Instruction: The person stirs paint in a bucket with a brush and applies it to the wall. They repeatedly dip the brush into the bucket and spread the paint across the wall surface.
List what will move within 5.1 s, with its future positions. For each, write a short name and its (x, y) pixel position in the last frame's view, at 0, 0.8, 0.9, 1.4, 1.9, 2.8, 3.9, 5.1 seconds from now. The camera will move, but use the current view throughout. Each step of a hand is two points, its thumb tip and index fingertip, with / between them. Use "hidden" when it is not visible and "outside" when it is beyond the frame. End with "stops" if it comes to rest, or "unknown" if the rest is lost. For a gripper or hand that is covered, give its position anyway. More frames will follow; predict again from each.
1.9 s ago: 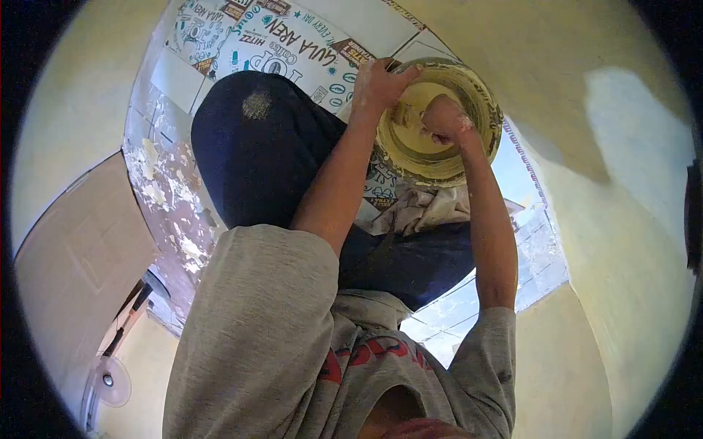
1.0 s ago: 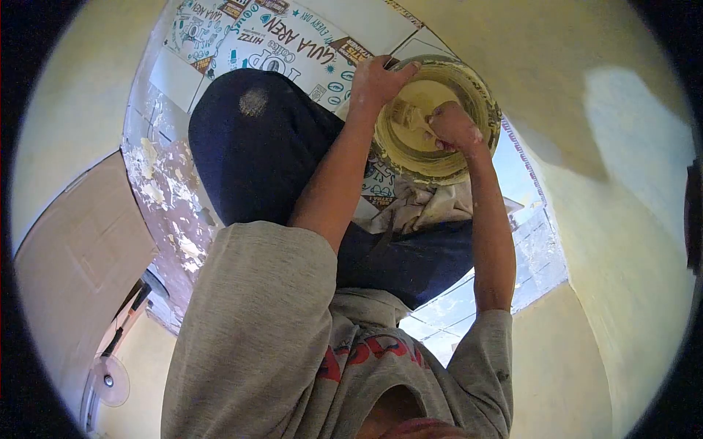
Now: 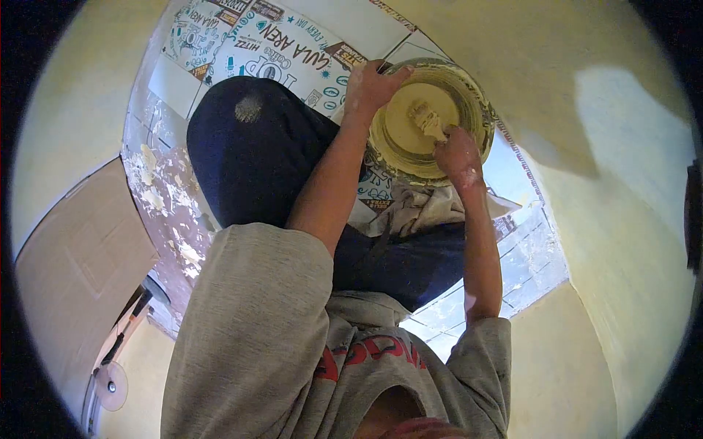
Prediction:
paint-covered paintbrush: (433, 126) (431, 130) (431, 130) (437, 130) (443, 128) (467, 159) (464, 162) (468, 181)
right hand: (439, 142)/(447, 131) (437, 147)/(444, 142) (438, 145)/(445, 142) (449, 157)/(457, 135) (457, 162)/(460, 144) (469, 189)/(475, 182) (462, 190)/(467, 182) (461, 204)/(472, 199)

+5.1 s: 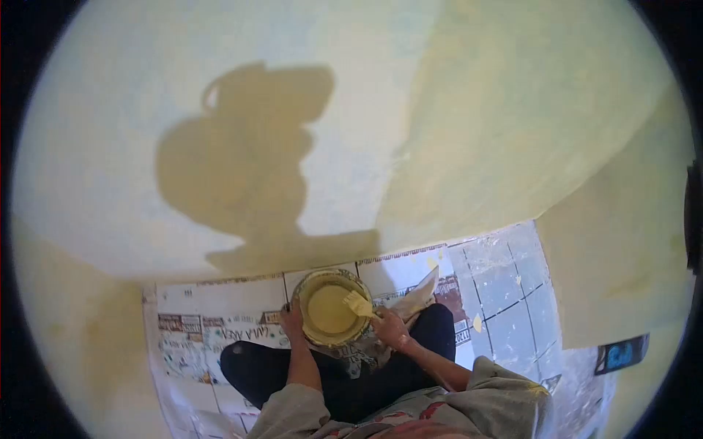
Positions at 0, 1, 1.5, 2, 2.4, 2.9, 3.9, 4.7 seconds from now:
bucket of yellow paint: (333, 307) (332, 309) (344, 306) (338, 309) (334, 308) (338, 310) (331, 312) (296, 317)
paint-covered paintbrush: (364, 308) (355, 317) (354, 309) (358, 310) (361, 309) (364, 310) (360, 318) (321, 307)
left hand: (298, 298)/(287, 306) (316, 317)/(312, 306) (354, 292)/(348, 279) (356, 287)/(353, 273) (356, 288)/(353, 273) (366, 289)/(361, 273) (299, 300)/(274, 295) (275, 312)/(275, 310)
right hand: (374, 319)/(377, 311) (354, 326)/(357, 327) (355, 325)/(358, 324) (360, 322)/(363, 322) (358, 316)/(360, 317) (357, 314)/(359, 316) (361, 323)/(362, 324) (321, 314)/(328, 315)

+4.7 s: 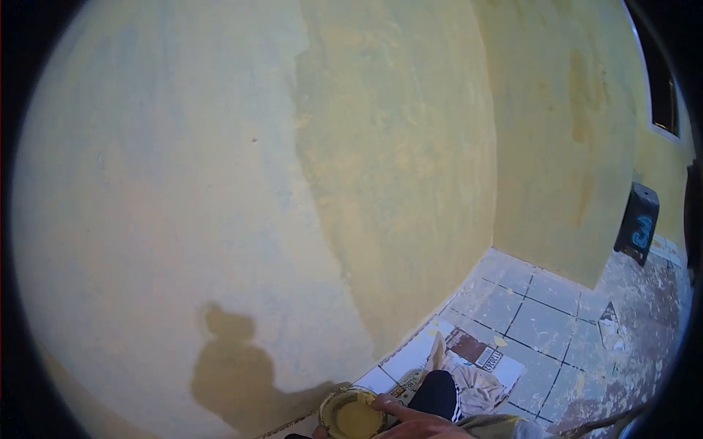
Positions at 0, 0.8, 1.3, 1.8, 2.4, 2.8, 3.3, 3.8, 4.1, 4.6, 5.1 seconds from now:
paint-covered paintbrush: (368, 399) (361, 401) (363, 406) (365, 375) (363, 323) (348, 283) (375, 350) (377, 372) (378, 357) (373, 371) (391, 357)
left hand: (335, 416)/(335, 417) (312, 424)/(316, 427) (321, 416)/(323, 426) stops
right hand: (370, 404)/(377, 404) (371, 409)/(374, 409) (371, 412)/(377, 408) (379, 381)/(383, 376) (370, 332)/(372, 331) (356, 302)/(356, 286) (381, 356)/(382, 357) (383, 379)/(384, 373) (381, 364)/(383, 361) (379, 376)/(382, 371) (392, 367)/(396, 360)

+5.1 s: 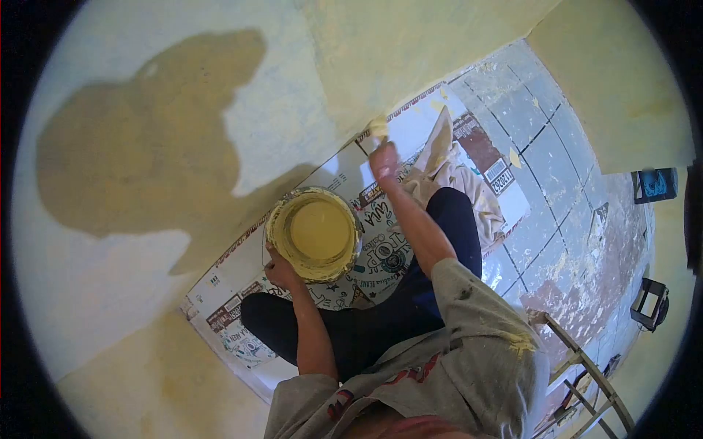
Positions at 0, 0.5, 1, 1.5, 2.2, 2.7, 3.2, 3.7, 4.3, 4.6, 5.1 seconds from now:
paint-covered paintbrush: (380, 134) (395, 138) (395, 133) (394, 122) (343, 128) (344, 156) (328, 220) (304, 239) (306, 237) (308, 236) (312, 234)
right hand: (379, 151)/(386, 140) (399, 153)/(401, 149) (402, 142)/(403, 137) (396, 140)/(399, 135) (355, 134)/(357, 128) (359, 172)/(357, 165) (347, 227)/(347, 220) (311, 245)/(315, 240) (312, 239)/(314, 233) (314, 236)/(320, 231) (323, 236)/(326, 234)

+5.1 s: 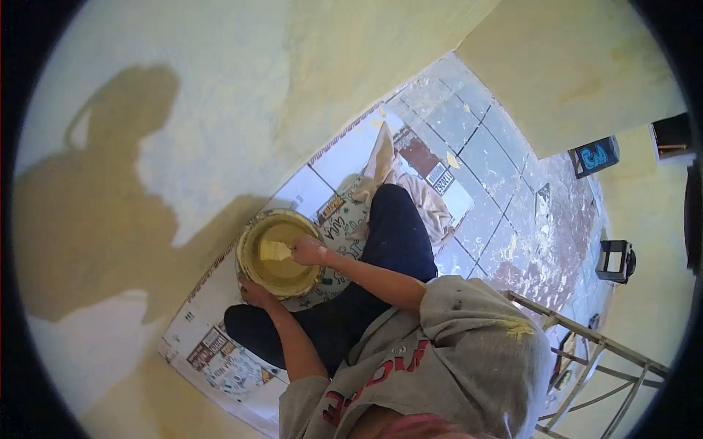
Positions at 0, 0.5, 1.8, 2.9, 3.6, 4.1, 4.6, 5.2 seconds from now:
paint-covered paintbrush: (282, 251) (296, 242) (310, 144) outside outside hidden hidden outside
right hand: (293, 252)/(294, 250) (310, 246)/(312, 245) (332, 162)/(340, 160) outside (383, 6)/(389, 9) unknown

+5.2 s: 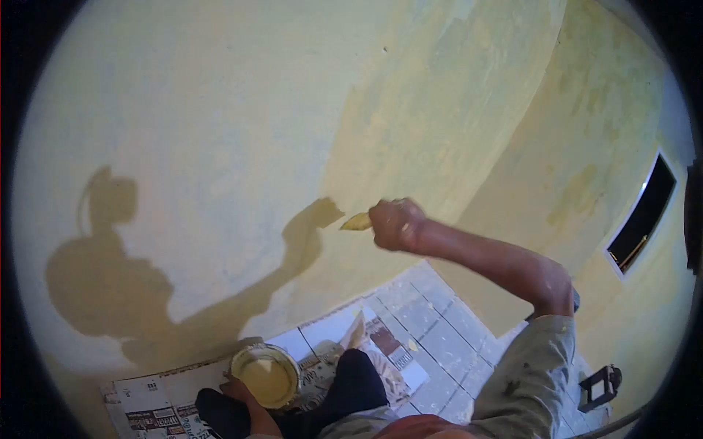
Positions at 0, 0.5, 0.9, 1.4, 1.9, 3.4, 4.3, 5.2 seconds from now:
bucket of yellow paint: (265, 375) (265, 376) (265, 374) (266, 374) (265, 374) (264, 376) (356, 325) (492, 134)
paint-covered paintbrush: (361, 222) (325, 249) (303, 265) (311, 287) (319, 255) (293, 336) (450, 169) (456, 71)
left hand: (226, 376)/(229, 384) (229, 374)/(223, 383) (225, 372)/(231, 384) (226, 373)/(231, 386) (226, 374)/(230, 385) (250, 390)/(254, 390) (345, 412)/(309, 395) (585, 20)/(378, 105)
right hand: (383, 210)/(383, 203) outside (310, 291)/(315, 269) (321, 300)/(320, 299) (320, 282)/(324, 259) (300, 345)/(297, 338) (493, 186)/(473, 178) (488, 76)/(463, 101)

